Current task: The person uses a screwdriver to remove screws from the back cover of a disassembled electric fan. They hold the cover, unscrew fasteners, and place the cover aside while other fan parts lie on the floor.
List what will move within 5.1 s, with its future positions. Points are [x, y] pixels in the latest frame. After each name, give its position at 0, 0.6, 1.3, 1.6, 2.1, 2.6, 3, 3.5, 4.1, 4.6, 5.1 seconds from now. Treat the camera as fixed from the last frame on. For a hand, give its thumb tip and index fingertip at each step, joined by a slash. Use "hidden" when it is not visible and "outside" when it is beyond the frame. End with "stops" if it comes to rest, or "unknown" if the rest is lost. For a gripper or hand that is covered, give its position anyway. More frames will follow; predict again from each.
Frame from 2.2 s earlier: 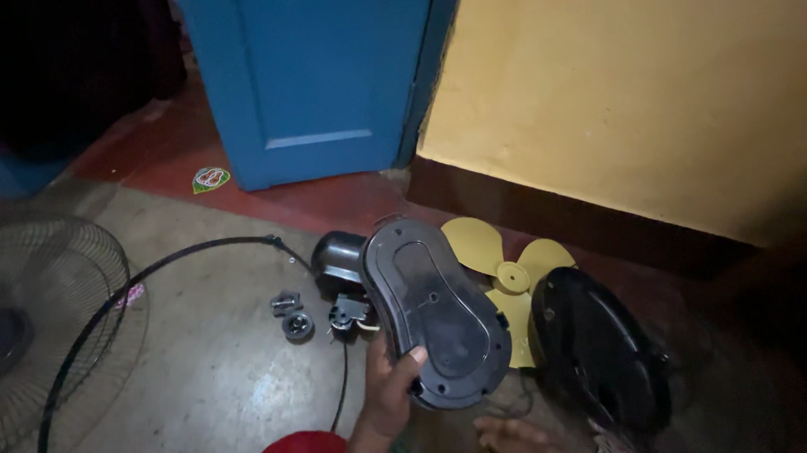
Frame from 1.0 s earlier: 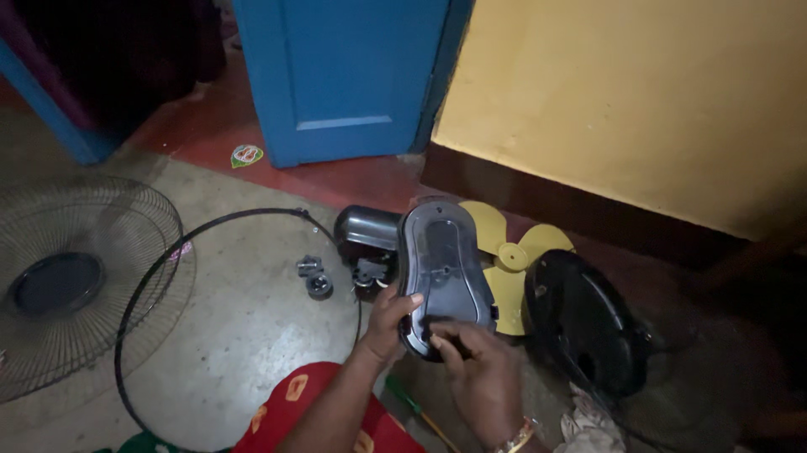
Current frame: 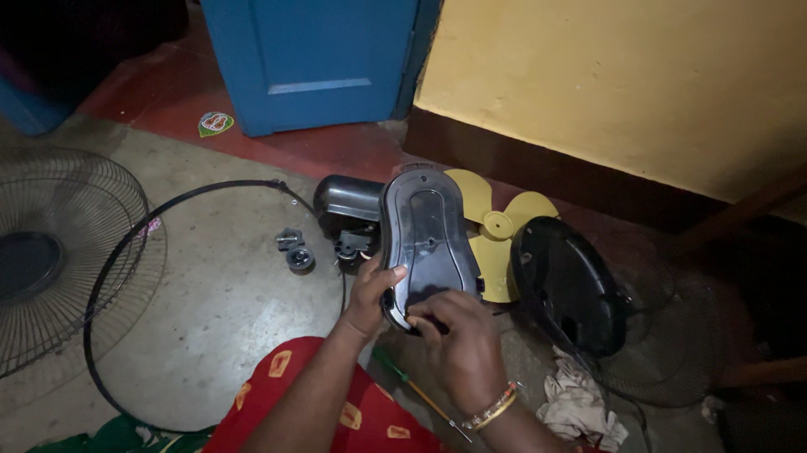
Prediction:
black fan body with back cover: [426, 245] [426, 246] [426, 244] [426, 243] [429, 241] [434, 239] [436, 239] [439, 238] [434, 239] [428, 238] [463, 256]
left hand: [397, 270]/[414, 254] [397, 270]/[416, 253] [398, 269]/[416, 251] [398, 266]/[416, 249] [403, 262]/[418, 248] [407, 260]/[421, 246] [410, 260]/[426, 247] [411, 260]/[425, 246] [408, 259]/[423, 242] [401, 258]/[417, 245] [467, 292]/[455, 268]
right hand: [412, 321]/[417, 311] [410, 321]/[414, 310] [420, 336]/[414, 312] [413, 339]/[417, 320] [412, 329]/[421, 298] [417, 330]/[428, 298] [420, 334]/[434, 291] [420, 329]/[425, 308] [420, 398]/[429, 384] [408, 394]/[405, 374] [494, 358]/[467, 360]

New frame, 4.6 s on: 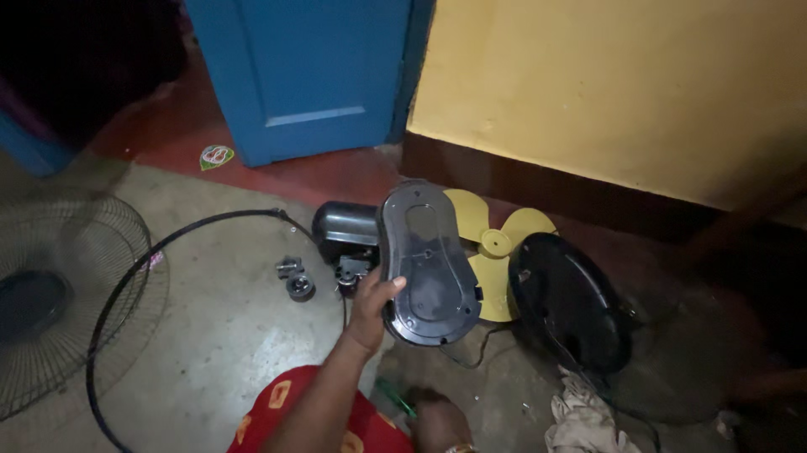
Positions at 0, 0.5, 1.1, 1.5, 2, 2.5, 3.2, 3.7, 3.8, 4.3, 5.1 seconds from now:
black fan body with back cover: [422, 260] [457, 278] [440, 306] [448, 288] [495, 257] [443, 266] [438, 266] [434, 257] [434, 255] [424, 244] [424, 245]
small silver screw: [410, 323] hidden hidden hidden [528, 375] [509, 314] [453, 295] [415, 282] hidden hidden hidden
left hand: [396, 283]/[412, 268] [463, 314]/[451, 290] [472, 389]/[475, 336] [470, 374]/[478, 330] [501, 300]/[472, 260] [426, 282]/[425, 274] [420, 278]/[425, 271] [417, 264]/[422, 267] [415, 263]/[419, 269] [402, 250]/[403, 268] [403, 250]/[407, 265]
right hand: [413, 420]/[410, 399] [499, 378]/[471, 381] [460, 350]/[436, 346] [453, 357]/[438, 352] [526, 383]/[519, 377] [491, 332]/[491, 321] [450, 336]/[439, 323] [445, 319]/[439, 313] [443, 312]/[439, 308] [431, 294]/[425, 288] [430, 314]/[425, 287]

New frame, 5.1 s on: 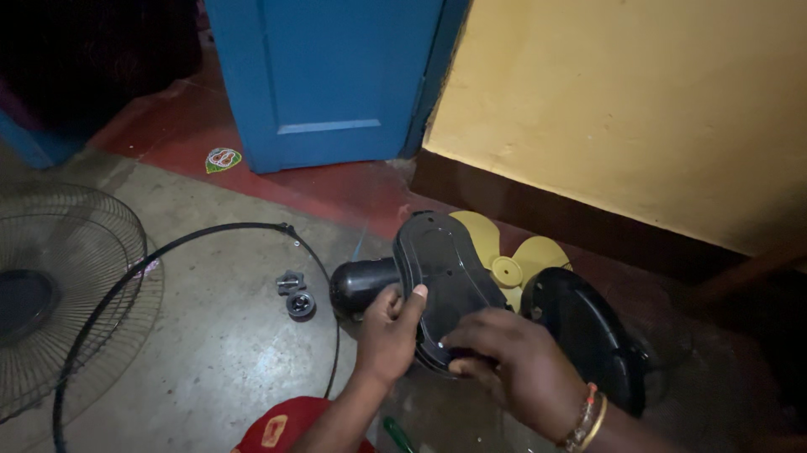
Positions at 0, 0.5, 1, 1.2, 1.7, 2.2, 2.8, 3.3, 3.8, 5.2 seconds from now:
black fan body with back cover: [443, 284] [442, 285] [448, 283] [448, 283] [451, 284] [462, 283] [468, 293] [465, 292] [463, 318] [485, 312]
green-handled screwdriver: [398, 437] [398, 437] [398, 437] [398, 437] [398, 437] [398, 437] [398, 437] [476, 409] [559, 380] [570, 432]
left hand: [420, 290]/[422, 305] [422, 292]/[422, 308] [431, 295]/[431, 304] [428, 293]/[429, 305] [435, 288]/[434, 300] [447, 293]/[446, 297] [451, 293]/[448, 298] [443, 298]/[441, 303] [429, 325]/[437, 307] [463, 317]/[463, 308]
right hand: [452, 373]/[448, 341] [450, 377]/[449, 348] [456, 379]/[455, 350] [465, 379]/[455, 345] [490, 391]/[457, 333] [478, 388]/[465, 340] [482, 414]/[493, 379] [501, 413]/[513, 402] [558, 369]/[553, 384] [591, 410]/[585, 425]

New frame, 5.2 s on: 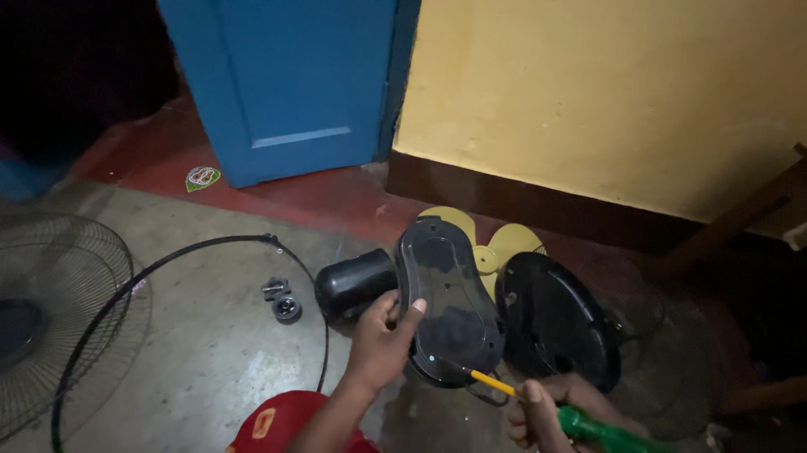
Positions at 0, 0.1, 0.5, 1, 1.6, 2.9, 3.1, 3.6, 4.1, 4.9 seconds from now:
black fan body with back cover: [441, 297] [444, 294] [446, 298] [448, 301] [450, 304] [448, 296] [449, 294] [445, 291] [447, 287] [443, 274]
green-handled screwdriver: [549, 409] [548, 407] [545, 411] [531, 430] [528, 426] [520, 338] [520, 331] [524, 306] [560, 304] [536, 292]
left hand: [420, 303]/[423, 296] [422, 304]/[424, 295] [427, 307]/[429, 299] [428, 309]/[431, 305] [432, 312]/[432, 307] [436, 301]/[434, 297] [434, 302]/[435, 297] [432, 299]/[433, 304] [445, 299]/[436, 300] [428, 275]/[421, 286]
right hand: [536, 375]/[534, 390] [530, 373]/[529, 390] [512, 388]/[516, 393] [541, 428]/[522, 417] [512, 395]/[519, 402] [501, 352]/[487, 331] [489, 339]/[488, 331] [490, 319]/[496, 308] [510, 313]/[510, 322] [494, 305]/[489, 302]

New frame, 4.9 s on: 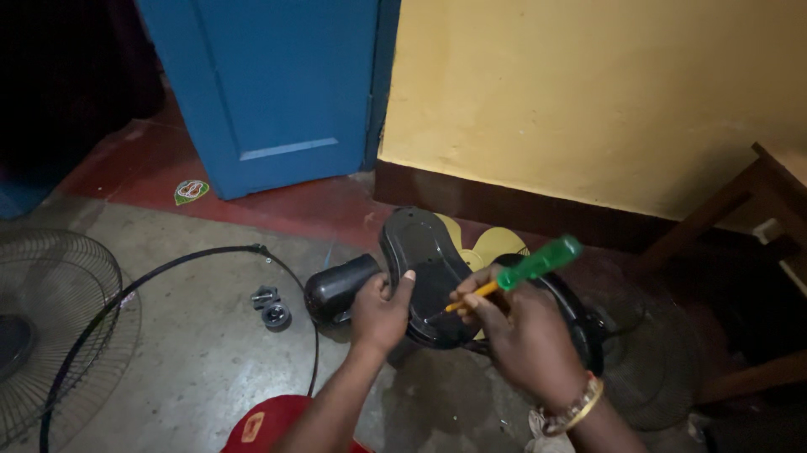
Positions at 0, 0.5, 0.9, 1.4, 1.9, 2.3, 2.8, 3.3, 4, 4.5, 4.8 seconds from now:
black fan body with back cover: [425, 274] [428, 278] [433, 281] [430, 289] [432, 295] [417, 296] [417, 299] [425, 298] [421, 289] [439, 288] [440, 286]
green-handled screwdriver: [502, 282] [535, 256] [486, 298] [484, 311] [485, 316] [477, 318] [475, 322] [483, 323] [544, 314] [538, 300] [533, 300]
left hand: [410, 276]/[405, 287] [416, 283]/[413, 279] [412, 323]/[411, 285] [428, 356]/[405, 291] [423, 363]/[399, 298] [408, 367]/[390, 299] [402, 372]/[385, 300] [433, 392]/[396, 293] [434, 348]/[401, 293] [472, 354]/[429, 296] [471, 355]/[429, 294]
right hand: [466, 296]/[462, 295] [514, 273]/[519, 290] [471, 309]/[469, 325] [466, 324]/[470, 339] [478, 320]/[467, 332] [488, 324]/[472, 328] [473, 338]/[463, 330] [477, 341]/[471, 347] [535, 318]/[514, 324] [499, 303]/[493, 310] [493, 304]/[486, 311]

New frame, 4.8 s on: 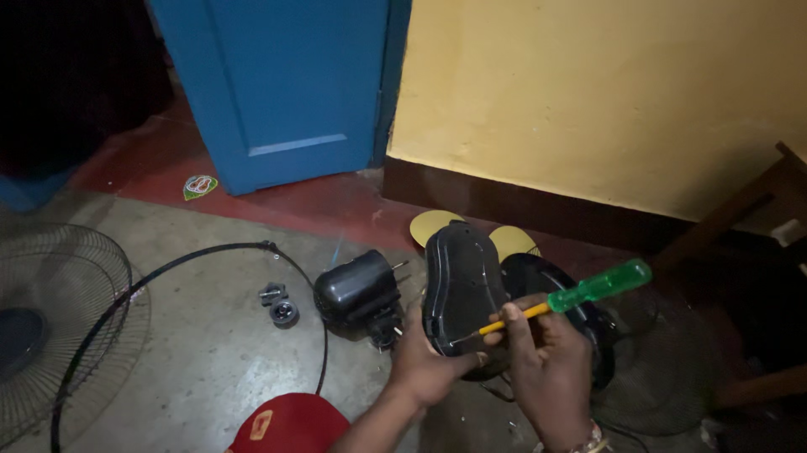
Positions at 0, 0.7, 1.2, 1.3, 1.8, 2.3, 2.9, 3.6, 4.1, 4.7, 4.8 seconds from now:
black fan body with back cover: [451, 287] [451, 286] [448, 281] [447, 280] [443, 280] [424, 275] [448, 279] [460, 309] [466, 320] [451, 305] [449, 292]
green-handled screwdriver: [550, 305] [521, 305] [501, 276] [509, 273] [483, 259] [513, 277] [503, 255] [539, 321] [562, 442] [564, 421] [553, 410]
left hand: [483, 359]/[440, 294] [480, 358]/[436, 297] [477, 354]/[448, 301] [473, 354]/[440, 298] [477, 342]/[441, 287] [454, 325]/[392, 277] [461, 317]/[457, 298] [456, 307]/[411, 271] [477, 319]/[434, 304] [471, 307]/[414, 287] [465, 296]/[396, 265]
right hand: [507, 307]/[500, 314] [487, 320]/[479, 318] [465, 310]/[467, 303] [469, 301]/[467, 298] [455, 299]/[464, 307] [457, 299]/[465, 303] [537, 281]/[627, 157] [604, 311]/[542, 285] outside/[582, 436] outside/[595, 420] [584, 452]/[570, 411]

